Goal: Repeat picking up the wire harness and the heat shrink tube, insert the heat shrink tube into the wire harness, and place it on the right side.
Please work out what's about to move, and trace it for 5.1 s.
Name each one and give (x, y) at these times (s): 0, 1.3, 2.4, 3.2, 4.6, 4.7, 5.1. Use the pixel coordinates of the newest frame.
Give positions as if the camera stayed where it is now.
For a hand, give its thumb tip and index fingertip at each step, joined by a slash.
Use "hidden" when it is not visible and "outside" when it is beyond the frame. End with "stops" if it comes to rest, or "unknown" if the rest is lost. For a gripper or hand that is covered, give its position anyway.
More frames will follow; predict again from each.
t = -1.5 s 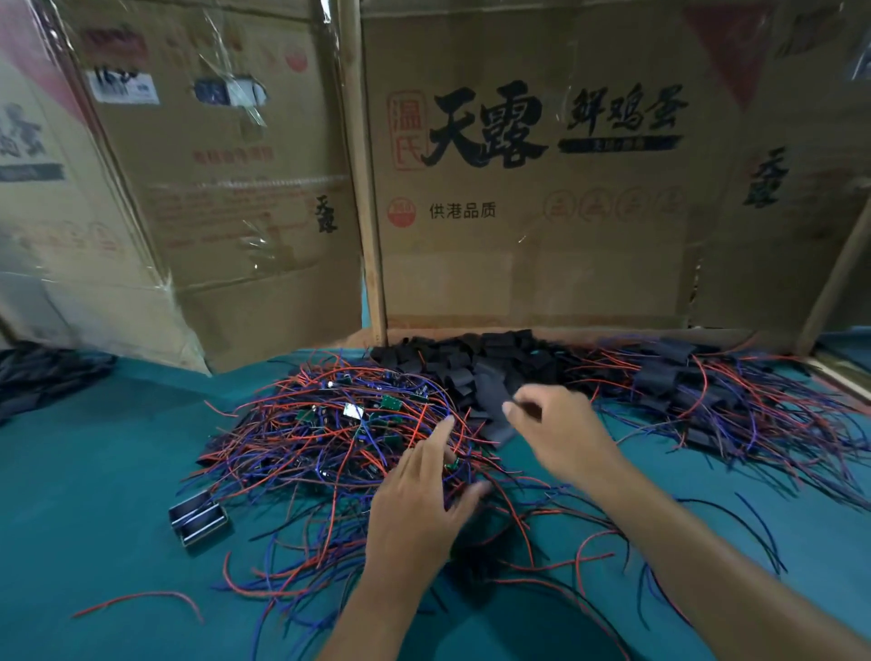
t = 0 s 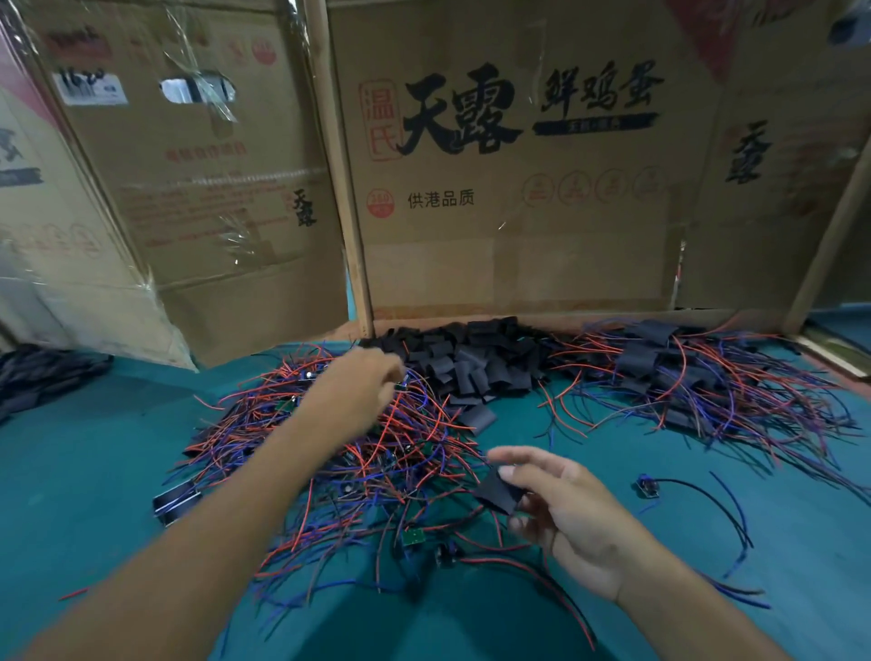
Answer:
black heat shrink tube: (498, 491) (524, 441) hidden (440, 526) (464, 512) (463, 525) (462, 526)
red and blue wire harness with circuit board: hidden (372, 360) (431, 427) (337, 409) (356, 404) (355, 401) (355, 408)
left hand: (394, 381)/(402, 376) (361, 355)/(382, 343) (421, 404)/(457, 395) (334, 386)/(372, 384) (353, 381)/(372, 394) stops
right hand: (495, 478)/(482, 465) (529, 440)/(527, 431) (466, 491)/(455, 507) (416, 537)/(432, 483) (463, 548)/(445, 506) (463, 560)/(445, 514) (463, 563)/(440, 511)

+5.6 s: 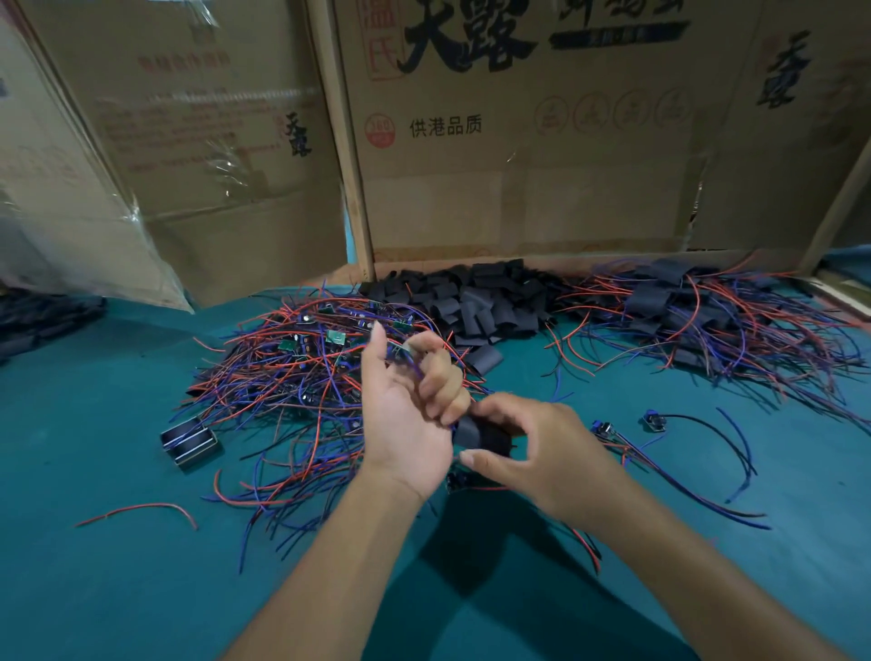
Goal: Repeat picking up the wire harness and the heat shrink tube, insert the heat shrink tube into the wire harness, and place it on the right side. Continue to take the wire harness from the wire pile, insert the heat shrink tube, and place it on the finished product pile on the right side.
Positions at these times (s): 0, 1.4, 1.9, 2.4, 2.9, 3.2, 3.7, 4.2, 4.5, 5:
black heat shrink tube: (482, 435) (521, 391) (523, 392) (512, 395) (568, 321) hidden hidden hidden hidden hidden
red and blue wire harness with circuit board: (406, 358) (491, 381) (499, 380) (500, 390) (560, 321) hidden hidden hidden hidden hidden
black heat shrink tube: (483, 358) (483, 358) (483, 358) (483, 358) (483, 358) (483, 358) (491, 344) (514, 387) (545, 387) (563, 399)
left hand: (391, 320)/(436, 346) (500, 364)/(494, 397) (490, 367)/(491, 401) (492, 388)/(486, 412) (479, 383)/(455, 419) (462, 378)/(438, 419) (466, 376)/(442, 399) (526, 406)/(522, 384) (520, 400)/(518, 355) (348, 342)/(342, 324)
right hand: (460, 455)/(461, 422) (500, 406)/(502, 371) (500, 404)/(503, 365) (503, 411)/(499, 380) (564, 321)/(575, 315) (602, 279)/(619, 273) (496, 333)/(513, 342) (504, 407)/(500, 386) (527, 378)/(505, 364) (569, 346)/(520, 399)

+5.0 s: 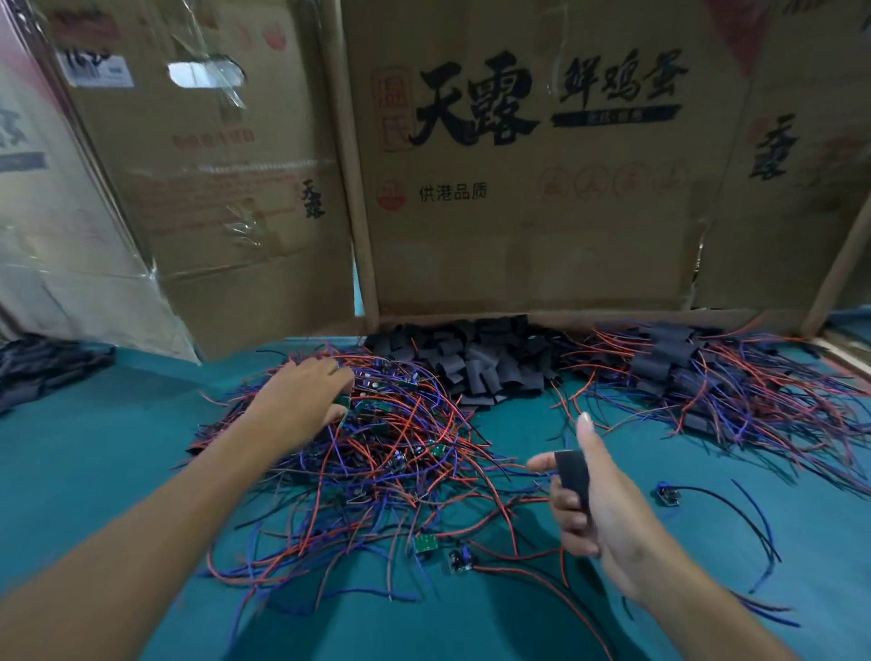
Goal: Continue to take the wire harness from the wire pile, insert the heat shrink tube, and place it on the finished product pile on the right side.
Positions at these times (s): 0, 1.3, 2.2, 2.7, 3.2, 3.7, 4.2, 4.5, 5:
black heat shrink tube: (573, 476) (507, 514) (471, 528) (459, 543) (461, 541) (498, 496) (514, 480) (513, 483) (510, 488)
red and blue wire harness with circuit board: hidden (332, 399) (345, 397) (342, 398) (331, 393) (445, 438) (480, 468) (481, 469) (488, 479)
left hand: (353, 402)/(348, 383) (324, 387)/(343, 378) (338, 389)/(357, 402) (332, 390)/(341, 416) (327, 386)/(340, 388) (437, 422)/(438, 430) (479, 461)/(472, 470) (476, 455)/(468, 470) (482, 471)/(481, 475)
right hand: (577, 418)/(528, 470) (481, 532)/(473, 496) (461, 535)/(449, 519) (458, 550)/(431, 516) (457, 548)/(432, 518) (474, 502)/(475, 469) (490, 490)/(499, 451) (495, 495)/(497, 453) (490, 497)/(491, 456)

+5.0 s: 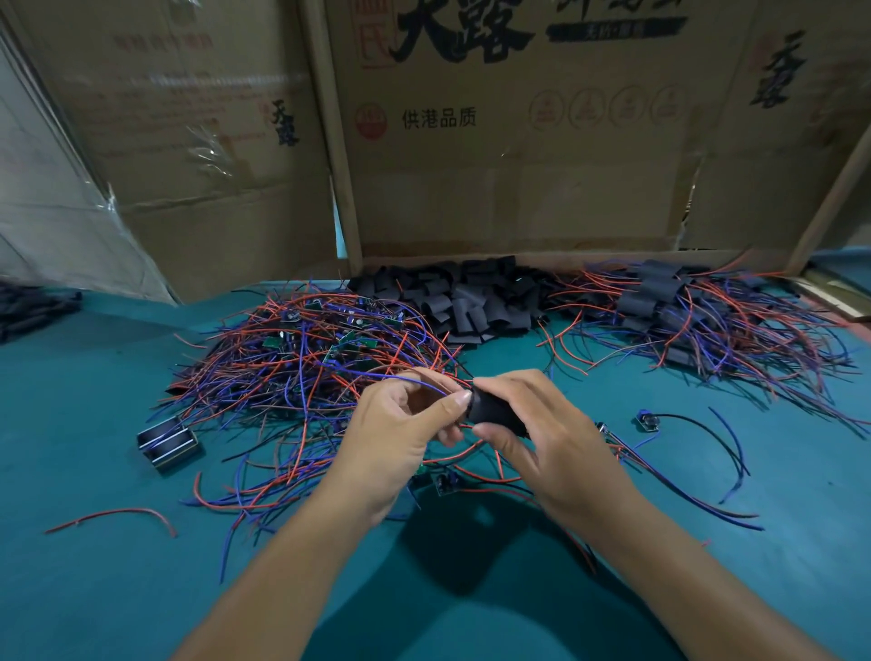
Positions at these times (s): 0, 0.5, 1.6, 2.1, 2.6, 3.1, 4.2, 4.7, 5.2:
black heat shrink tube: hidden hidden hidden (464, 387) (502, 398) (499, 401) (508, 390) (491, 414) (480, 441)
red and blue wire harness with circuit board: hidden hidden hidden hidden hidden hidden (386, 333) (330, 328) (317, 322)
left hand: (469, 396)/(468, 399) (461, 420)/(453, 414) (400, 396)/(405, 348) (475, 427)/(473, 364) (356, 337)/(361, 320) (308, 320)/(294, 318) (396, 344)/(393, 318) (343, 328)/(330, 316) (329, 321)/(314, 310)
right hand: (477, 419)/(478, 382) (468, 444)/(466, 405) (475, 316)/(491, 307) (462, 380)/(456, 401) (505, 393)/(485, 396) (499, 396)/(485, 401) (508, 391)/(496, 385) (486, 433)/(483, 413) (489, 443)/(460, 428)

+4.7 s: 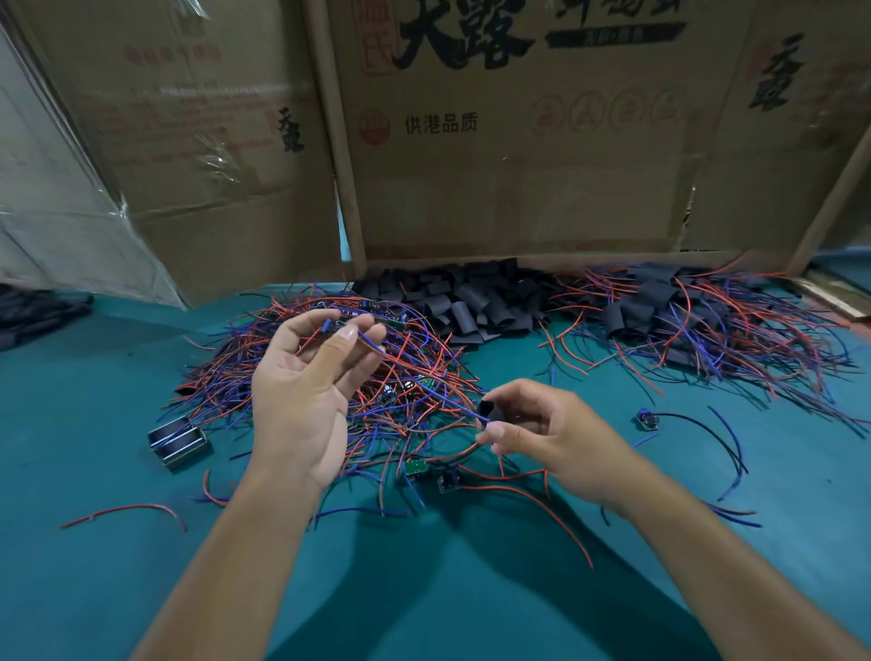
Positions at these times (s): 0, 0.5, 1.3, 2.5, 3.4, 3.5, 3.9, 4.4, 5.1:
black heat shrink tube: (491, 413) (480, 438) (487, 433) (497, 394) (510, 392) (541, 364) hidden hidden hidden
red and blue wire harness with circuit board: (335, 328) (322, 323) (340, 325) (473, 386) (496, 387) (529, 358) hidden hidden hidden
left hand: (348, 329)/(335, 317) (334, 322)/(320, 311) (354, 327)/(339, 314) (467, 381)/(476, 378) (465, 380)/(477, 370) (447, 375)/(451, 354) (415, 372)/(413, 356) (368, 370)/(369, 380) (342, 367)/(328, 349)
right hand: (487, 431)/(484, 411) (489, 440)/(461, 426) (489, 424)/(459, 424) (482, 406)/(483, 371) (501, 396)/(496, 380) (529, 365)/(524, 350) (584, 286)/(593, 267) (497, 305)/(509, 317) (484, 356)/(512, 349)

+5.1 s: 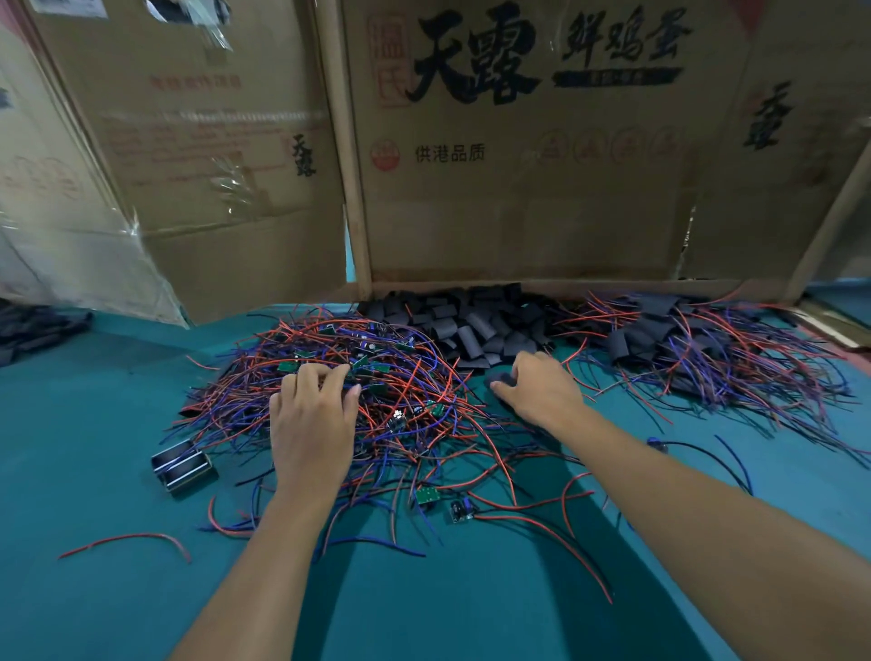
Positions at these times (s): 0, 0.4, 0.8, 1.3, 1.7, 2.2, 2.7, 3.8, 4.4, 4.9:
black heat shrink tube: (501, 382) (548, 412) (565, 423) (551, 414) (512, 439) (497, 449) (497, 444) (485, 458) (519, 425) (524, 423)
red and blue wire harness with circuit board: hidden hidden (279, 336) (340, 336) (342, 338) (355, 340) (355, 340) (354, 339) (483, 399) (499, 415)
left hand: (352, 391)/(338, 372) (340, 394)/(324, 367) (286, 334)/(280, 325) (333, 332)/(336, 324) (338, 337)/(342, 325) (348, 337)/(349, 321) (352, 340)/(351, 329) (351, 336)/(348, 327) (473, 398)/(475, 393) (497, 406)/(495, 406)
right hand: (492, 381)/(519, 374) (547, 393)/(545, 394) (569, 397)/(537, 413) (526, 420)/(530, 400) (491, 454)/(500, 420) (474, 466)/(482, 425) (480, 464)/(484, 423) (468, 478)/(465, 429) (497, 433)/(503, 401) (504, 441)/(512, 405)

